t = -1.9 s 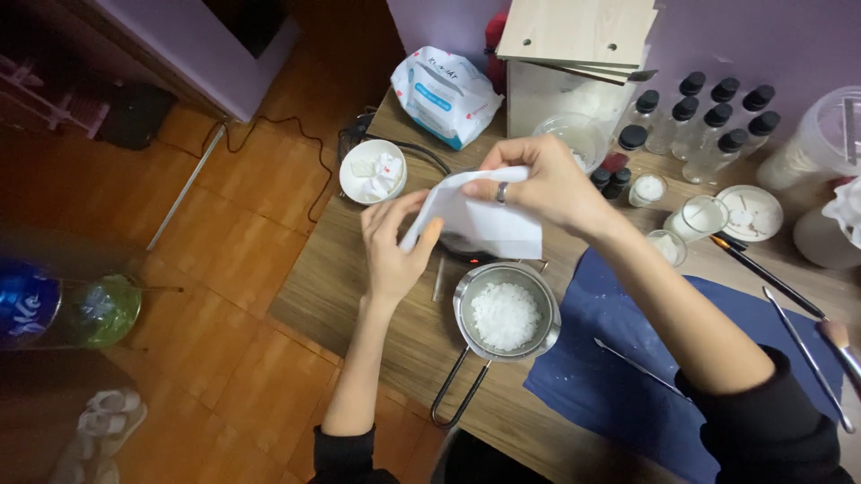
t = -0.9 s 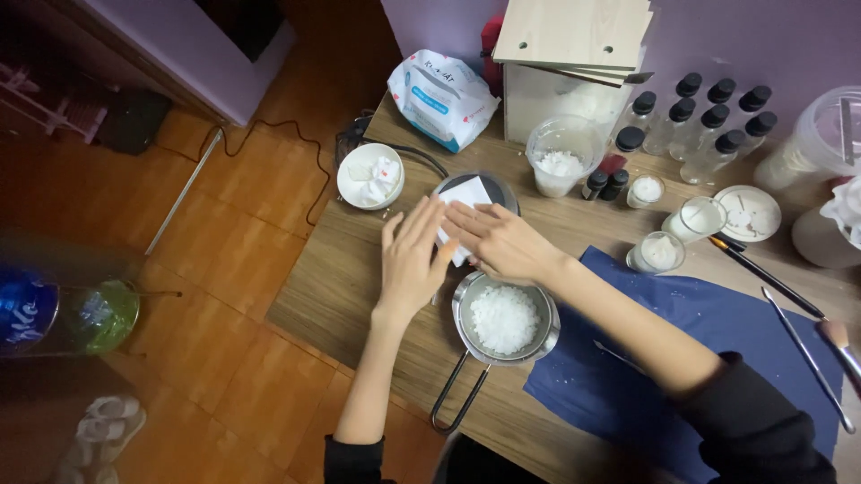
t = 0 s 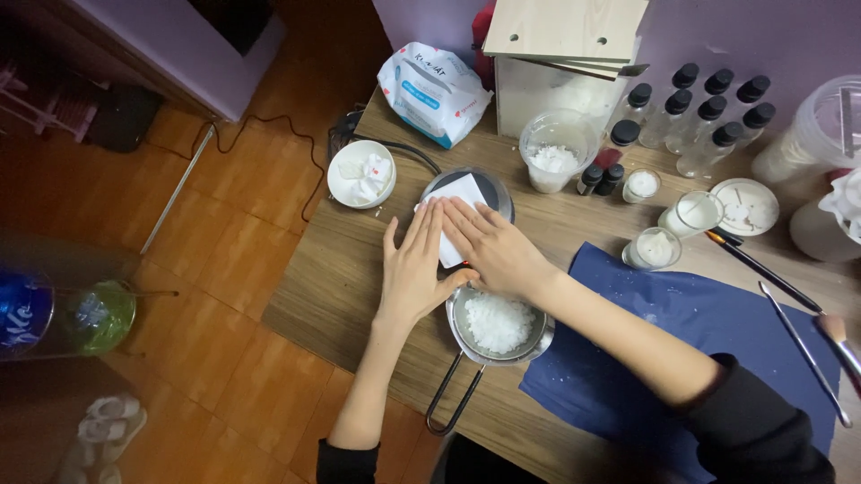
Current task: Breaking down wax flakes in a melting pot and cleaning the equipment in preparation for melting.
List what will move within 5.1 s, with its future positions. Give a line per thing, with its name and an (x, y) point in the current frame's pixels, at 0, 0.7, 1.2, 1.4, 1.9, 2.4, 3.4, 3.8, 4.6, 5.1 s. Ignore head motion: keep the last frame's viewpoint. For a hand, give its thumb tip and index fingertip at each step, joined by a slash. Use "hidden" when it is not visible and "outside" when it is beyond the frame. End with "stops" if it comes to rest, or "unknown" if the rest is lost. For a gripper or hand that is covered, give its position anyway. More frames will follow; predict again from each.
white folded wipe: (455, 215) (455, 214) (454, 214) (455, 214) (456, 214) (455, 215) (456, 214) (453, 212) (458, 208) (512, 181)
left hand: (483, 280)/(439, 206) (489, 281)/(441, 206) (491, 282)/(441, 206) (491, 281)/(442, 206) (490, 282)/(442, 206) (489, 281)/(442, 206) (462, 235)/(439, 187) (444, 245)/(426, 188) (422, 258)/(409, 194) (410, 259)/(400, 197)
right hand: (469, 281)/(438, 215) (473, 280)/(439, 214) (473, 279)/(438, 213) (474, 279)/(439, 214) (475, 278)/(438, 213) (474, 277)/(439, 212) (435, 293)/(436, 204) (440, 301)/(439, 210) (476, 225)/(483, 227) (541, 159)/(522, 164)

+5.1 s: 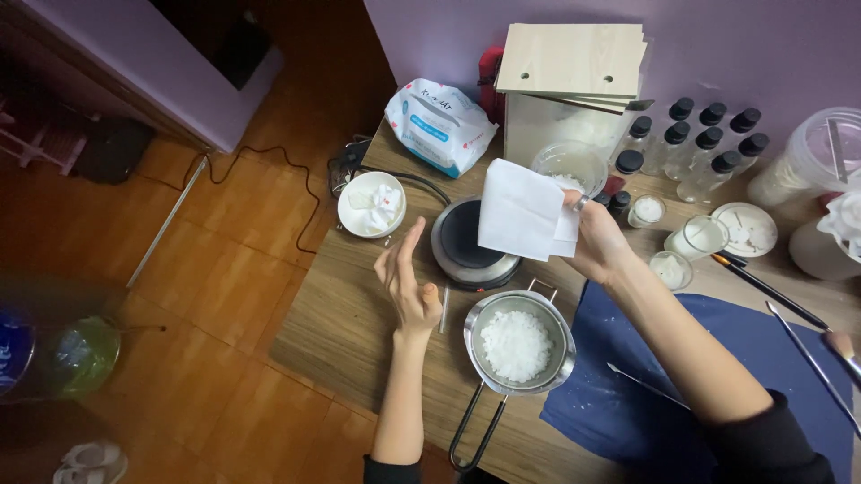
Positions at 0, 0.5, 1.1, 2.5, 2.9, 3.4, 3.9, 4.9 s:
white folded wipe: (525, 211) (485, 246) (486, 248) (491, 250) (490, 250) (526, 218) (497, 192) (473, 224)
left hand: (431, 291)/(418, 229) (457, 293)/(462, 244) (466, 272)/(462, 258) (468, 288)/(464, 254) (462, 287)/(462, 254) (440, 289)/(449, 247) (438, 287)/(443, 238) (466, 270)/(460, 224)
right hand: (553, 189)/(533, 194) (491, 292)/(467, 251) (473, 305)/(463, 249) (469, 325)/(459, 247) (473, 301)/(459, 248) (551, 188)/(526, 197) (512, 221)/(499, 196) (456, 303)/(449, 227)

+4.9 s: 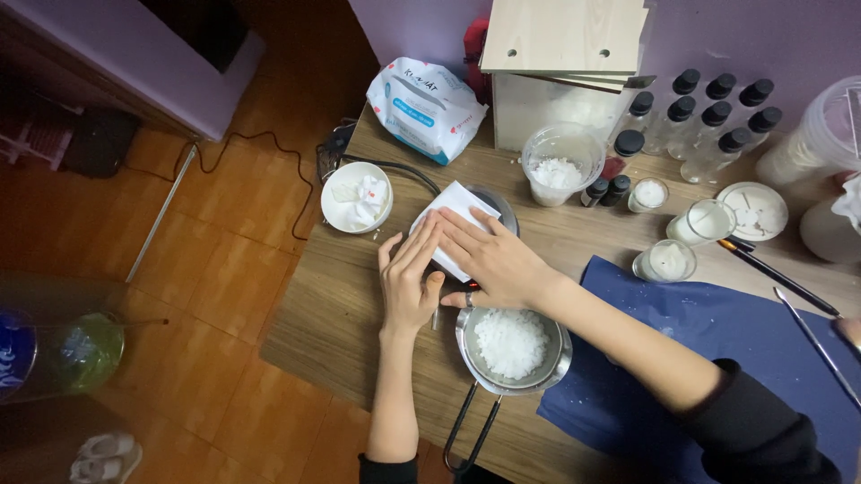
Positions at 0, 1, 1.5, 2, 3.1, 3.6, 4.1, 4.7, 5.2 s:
white folded wipe: (455, 226) (455, 226) (457, 227) (456, 231) (455, 230) (457, 231) (454, 229) (451, 225) (494, 225)
left hand: (447, 278)/(442, 225) (448, 278)/(444, 226) (450, 283)/(444, 226) (452, 290)/(439, 224) (492, 305)/(457, 239) (503, 314)/(465, 247) (494, 299)/(450, 232) (476, 282)/(439, 226) (373, 347)/(380, 291)
right hand: (440, 311)/(430, 230) (441, 311)/(431, 231) (440, 312)/(430, 232) (460, 313)/(446, 233) (469, 307)/(462, 232) (476, 319)/(467, 243) (468, 308)/(462, 234) (463, 279)/(444, 220) (523, 196)/(501, 193)

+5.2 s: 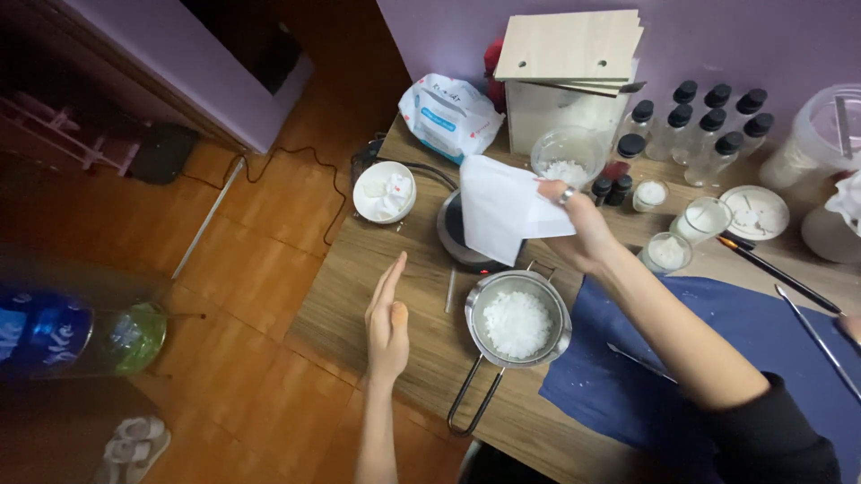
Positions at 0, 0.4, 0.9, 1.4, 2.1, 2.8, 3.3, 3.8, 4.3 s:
white folded wipe: (506, 207) (513, 268) (522, 283) (493, 231) (491, 231) (498, 247) stops
left hand: (395, 299)/(404, 258) (420, 332)/(473, 283) (460, 338)/(492, 314) (480, 278)/(466, 234) (505, 283)/(474, 237) (505, 272)/(472, 233) (498, 271)/(465, 232) stops
right hand: (532, 179)/(514, 181) (533, 221)/(514, 236) (553, 287)/(537, 289) (505, 265)/(477, 232) (486, 288)/(477, 237) (494, 237)/(497, 229) (489, 228)/(486, 221) (478, 225)/(490, 213) (471, 222)/(476, 211)

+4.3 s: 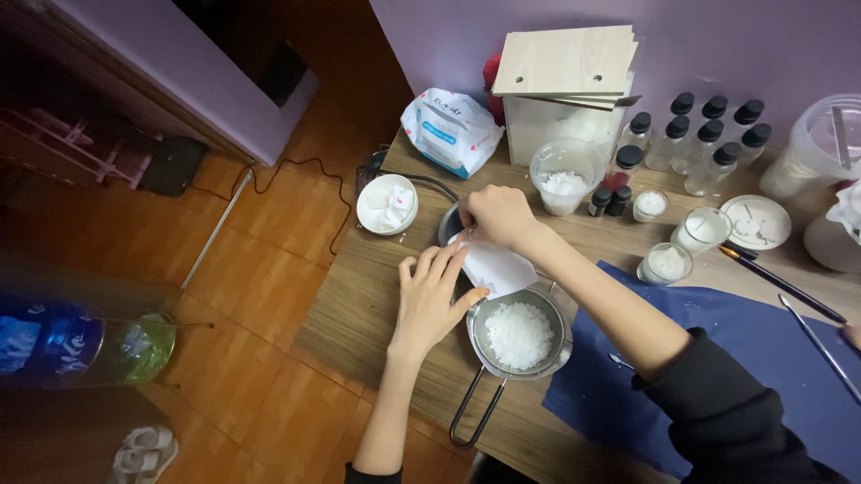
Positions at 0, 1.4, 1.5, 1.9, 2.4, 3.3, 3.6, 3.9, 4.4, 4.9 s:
white folded wipe: (494, 263) (477, 250) (477, 250) (484, 261) (620, 233) (601, 309) (589, 320) (579, 330) (560, 348) (570, 315)
steel melting pot with black handle: (519, 332) (519, 332) (519, 332) (519, 332) (521, 333) (490, 336) (564, 345) (571, 324) (530, 290) (494, 285)
left hand: (490, 293)/(464, 251) (501, 290)/(474, 237) (501, 291)/(477, 238) (510, 307)/(487, 247) (483, 382)/(499, 386) (475, 418)/(501, 418) (535, 415)/(569, 423) (544, 389)/(556, 415) (513, 351)/(526, 376) (475, 350)/(494, 367)
right hand: (465, 237)/(470, 226) (467, 221)/(466, 214) (467, 222)/(467, 215) (473, 231)/(474, 225) (664, 207)/(675, 218) (621, 288)/(627, 274) (611, 267)/(524, 272) (600, 267)/(528, 275) (571, 295)/(546, 298) (591, 292)/(568, 290)

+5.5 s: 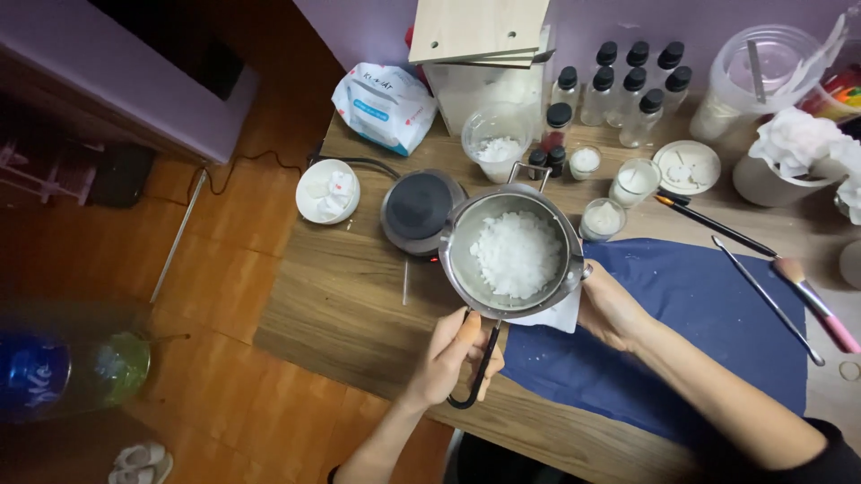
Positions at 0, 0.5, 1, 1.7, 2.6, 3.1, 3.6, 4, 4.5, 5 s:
white folded wipe: (554, 312) (555, 314) (533, 276) (455, 345) stops
steel melting pot with black handle: (511, 253) (506, 258) (428, 214) (412, 205) (416, 198) stops
thin metal stirring tool: (633, 354) (633, 354) (633, 354) (633, 354) (633, 354) (633, 354) (633, 354) (622, 345) (746, 293) (644, 284)
metal spatula with spoon end: (767, 300) (767, 300) (767, 300) (767, 300) (767, 300) (755, 294) (746, 308) (640, 368) (737, 289) (476, 171)
left hand: (478, 313)/(492, 338) (471, 318)/(477, 349) (402, 267)/(440, 269) (378, 245)/(421, 255) (323, 248)/(348, 240) (264, 250)/(287, 245) (305, 257)/(312, 227) (348, 242)/(347, 214) (339, 236)/(338, 215) (362, 227)/(362, 232)
right hand: (553, 261)/(533, 269) (547, 270)/(544, 286) (527, 251)/(526, 258) (480, 310)/(482, 294) (647, 335)/(660, 331) (768, 322)/(781, 285) (756, 339)/(761, 316) (644, 356)/(646, 356) (748, 298)/(769, 272) (447, 183)/(442, 189)

